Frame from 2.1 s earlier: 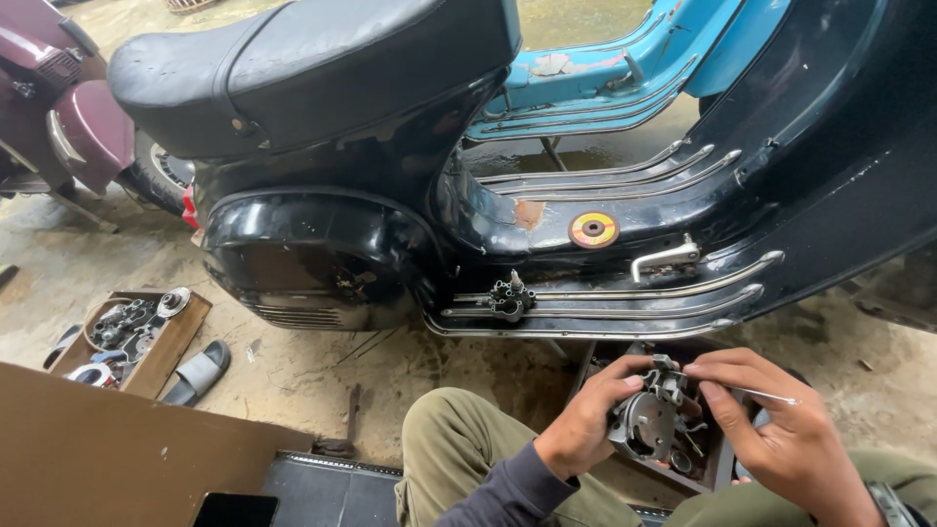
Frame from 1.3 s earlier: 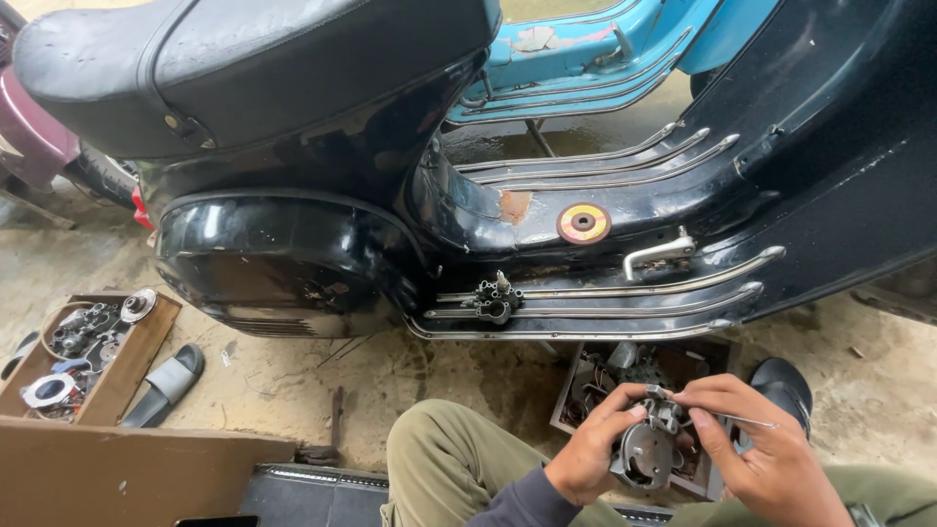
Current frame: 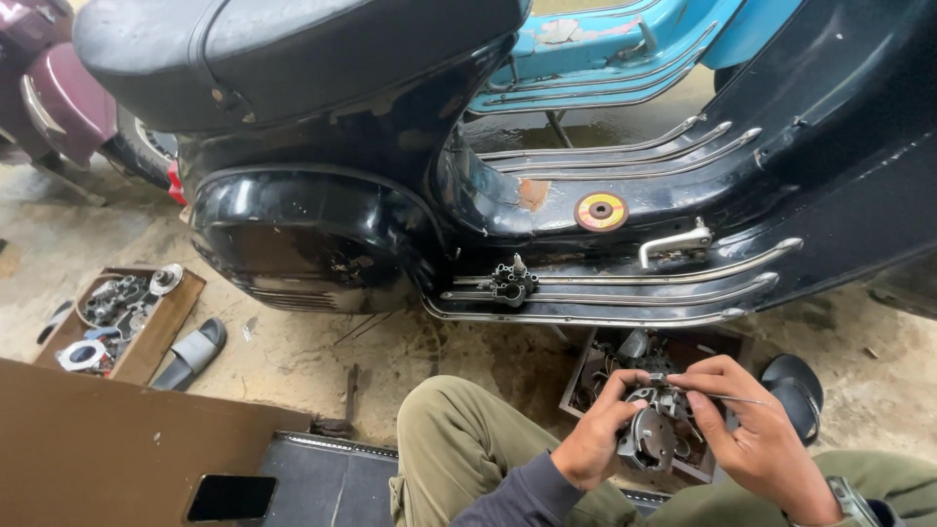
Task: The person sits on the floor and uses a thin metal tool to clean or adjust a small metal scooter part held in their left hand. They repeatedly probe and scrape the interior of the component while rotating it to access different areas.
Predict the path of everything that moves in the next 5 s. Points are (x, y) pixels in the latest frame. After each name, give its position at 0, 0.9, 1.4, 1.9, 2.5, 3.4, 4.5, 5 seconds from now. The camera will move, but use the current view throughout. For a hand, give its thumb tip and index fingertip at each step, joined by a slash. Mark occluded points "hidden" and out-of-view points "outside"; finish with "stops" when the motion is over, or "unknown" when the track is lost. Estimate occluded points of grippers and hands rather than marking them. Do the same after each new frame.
round metal scooter gear selector: (651, 429) (641, 419) (643, 421) (640, 420) (635, 418) (637, 420) (624, 419) (625, 420)
thin metal tool: (725, 397) (714, 391) (717, 396) (715, 404) (713, 408) (716, 402) (694, 402) (693, 399)
left hand: (644, 398)/(649, 381) (636, 392)/(645, 378) (637, 392)/(648, 380) (634, 392)/(647, 379) (629, 389)/(642, 379) (632, 392)/(646, 382) (619, 393)/(631, 382) (620, 394)/(633, 383)

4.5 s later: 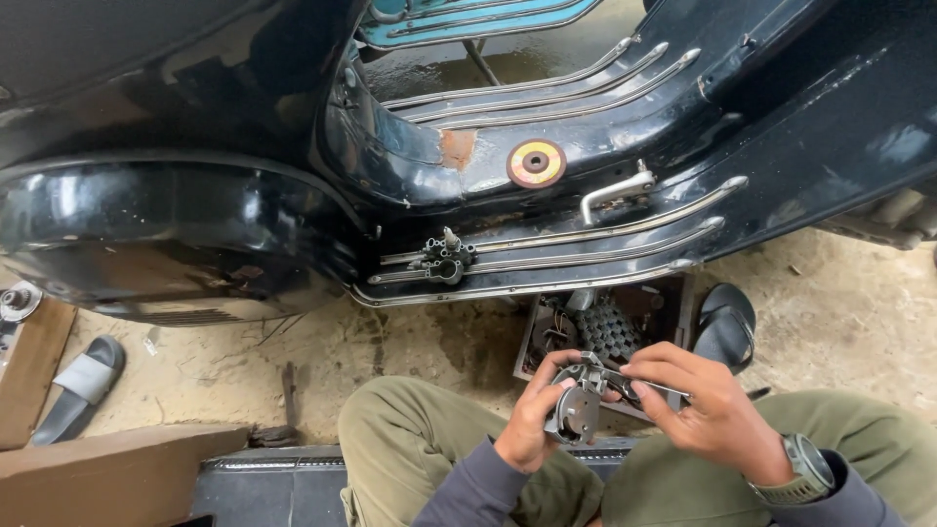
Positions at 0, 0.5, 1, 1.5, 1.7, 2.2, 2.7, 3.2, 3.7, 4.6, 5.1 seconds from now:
thin metal tool: (651, 384) (651, 382) (646, 382) (645, 384) (668, 375) (673, 380) (666, 379) (664, 374) (663, 377) stops

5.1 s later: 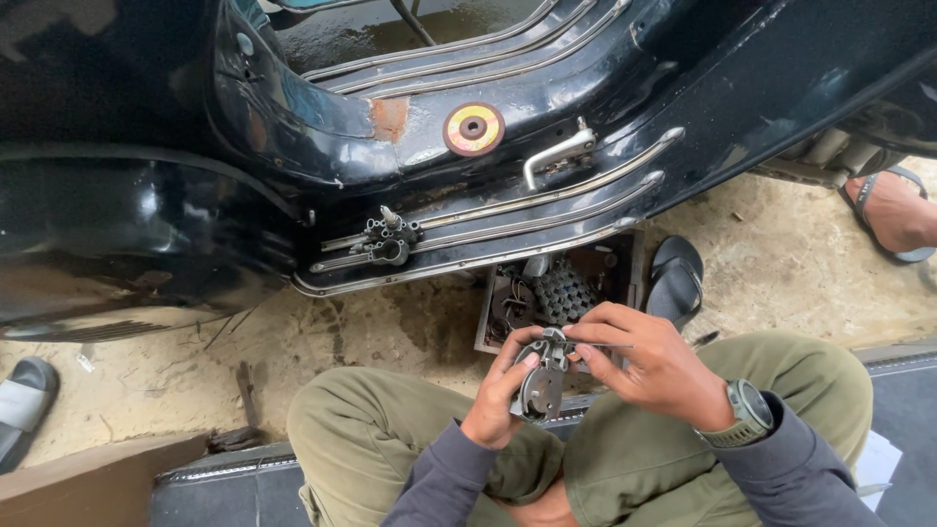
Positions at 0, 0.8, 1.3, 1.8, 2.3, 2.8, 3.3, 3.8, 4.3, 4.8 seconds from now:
left hand: (536, 355)/(545, 335) (541, 360)/(552, 337) (535, 359)/(545, 336) (536, 359)/(546, 336) (539, 361)/(548, 338) (532, 357)/(541, 333) (536, 361)/(548, 337) (531, 359)/(542, 336) (534, 362)/(547, 336) (520, 369)/(535, 342)
right hand: (582, 350)/(565, 331) (585, 347)/(574, 340) (583, 353)/(573, 348) (583, 352)/(571, 344) (583, 352)/(569, 342) (581, 354)/(565, 340) (581, 355)/(565, 343) (577, 355)/(561, 343) (574, 350)/(567, 350) (565, 357)/(556, 354)

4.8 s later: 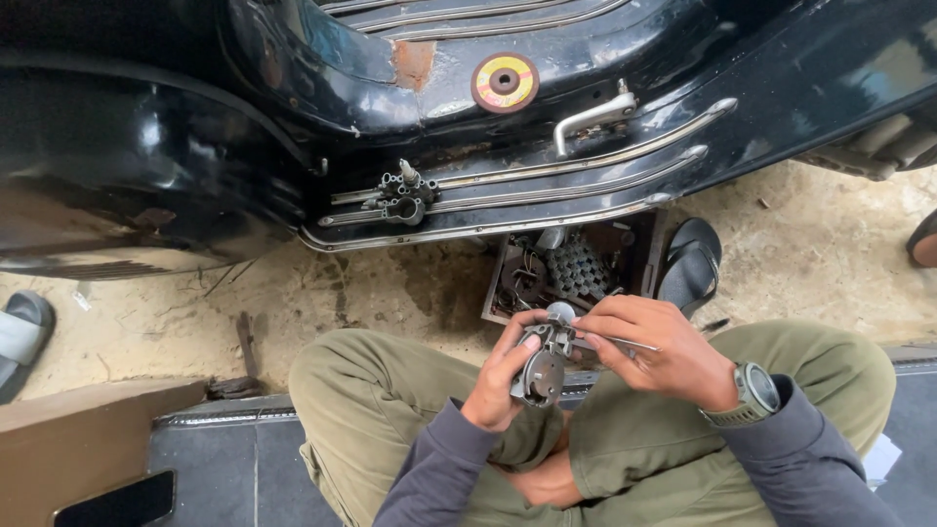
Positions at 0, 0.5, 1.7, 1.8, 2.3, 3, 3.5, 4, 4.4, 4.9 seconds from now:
left hand: (539, 343)/(555, 317) (523, 335)/(551, 317) (499, 369)/(546, 309) (511, 385)/(547, 313) (516, 358)/(547, 319) (507, 358)/(551, 325) (492, 350)/(552, 327) (487, 357)/(550, 334) stops

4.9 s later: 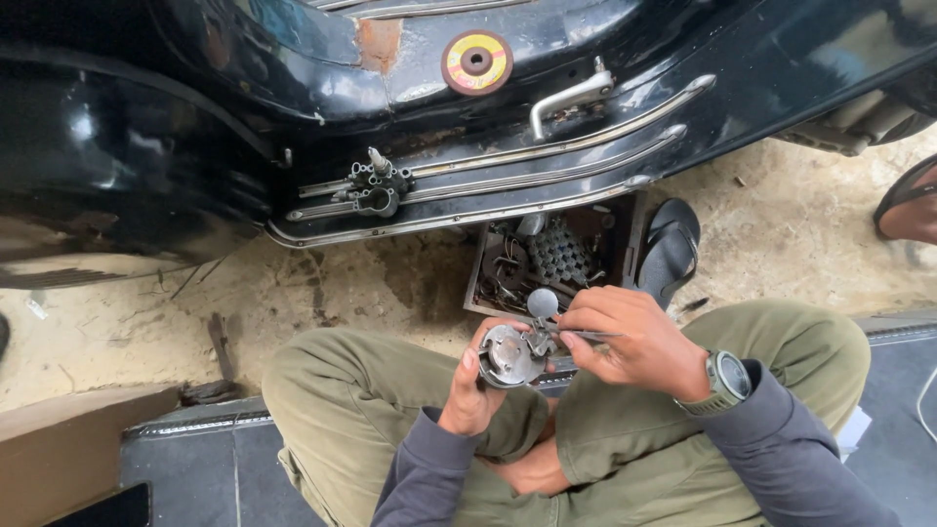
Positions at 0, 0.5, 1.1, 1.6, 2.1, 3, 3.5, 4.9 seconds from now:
round metal scooter gear selector: (515, 348) (520, 348) (520, 345) (521, 346) (520, 345) (513, 343) (513, 344) (495, 352)
left hand: (464, 357)/(530, 330) (482, 353)/(531, 332) (486, 348)/(532, 327) (485, 352)/(530, 326) (479, 349)/(526, 325) (462, 328)/(515, 312) (454, 333)/(518, 305) (436, 346)/(501, 306)
right hand: (563, 331)/(561, 330) (567, 332)/(564, 325) (568, 332)/(565, 330) (567, 333)/(568, 331) (566, 336)/(566, 333) (567, 332)/(573, 331) (567, 333)/(571, 331) (553, 337)/(540, 336)

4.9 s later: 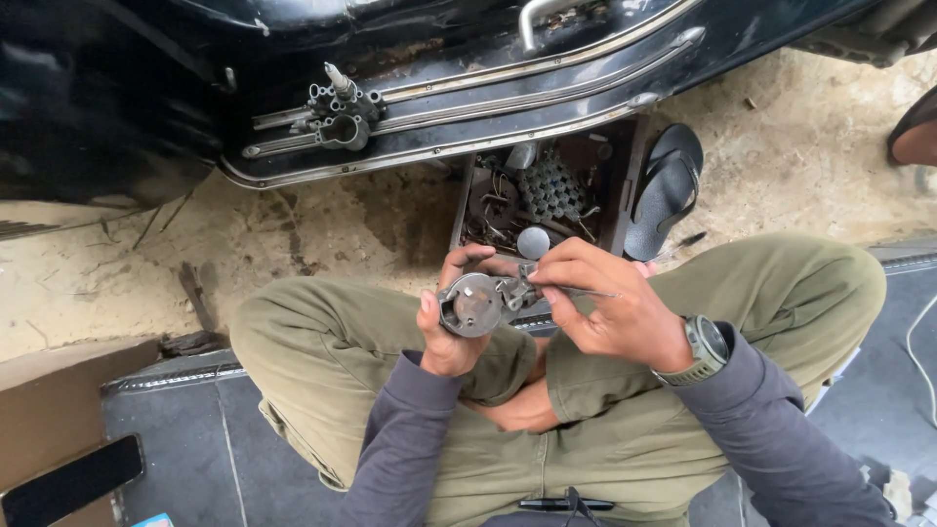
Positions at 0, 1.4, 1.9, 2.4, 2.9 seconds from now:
left hand: (418, 296)/(489, 249) (430, 300)/(492, 250) (414, 307)/(485, 242) (406, 303)/(483, 241) (451, 313)/(487, 235)

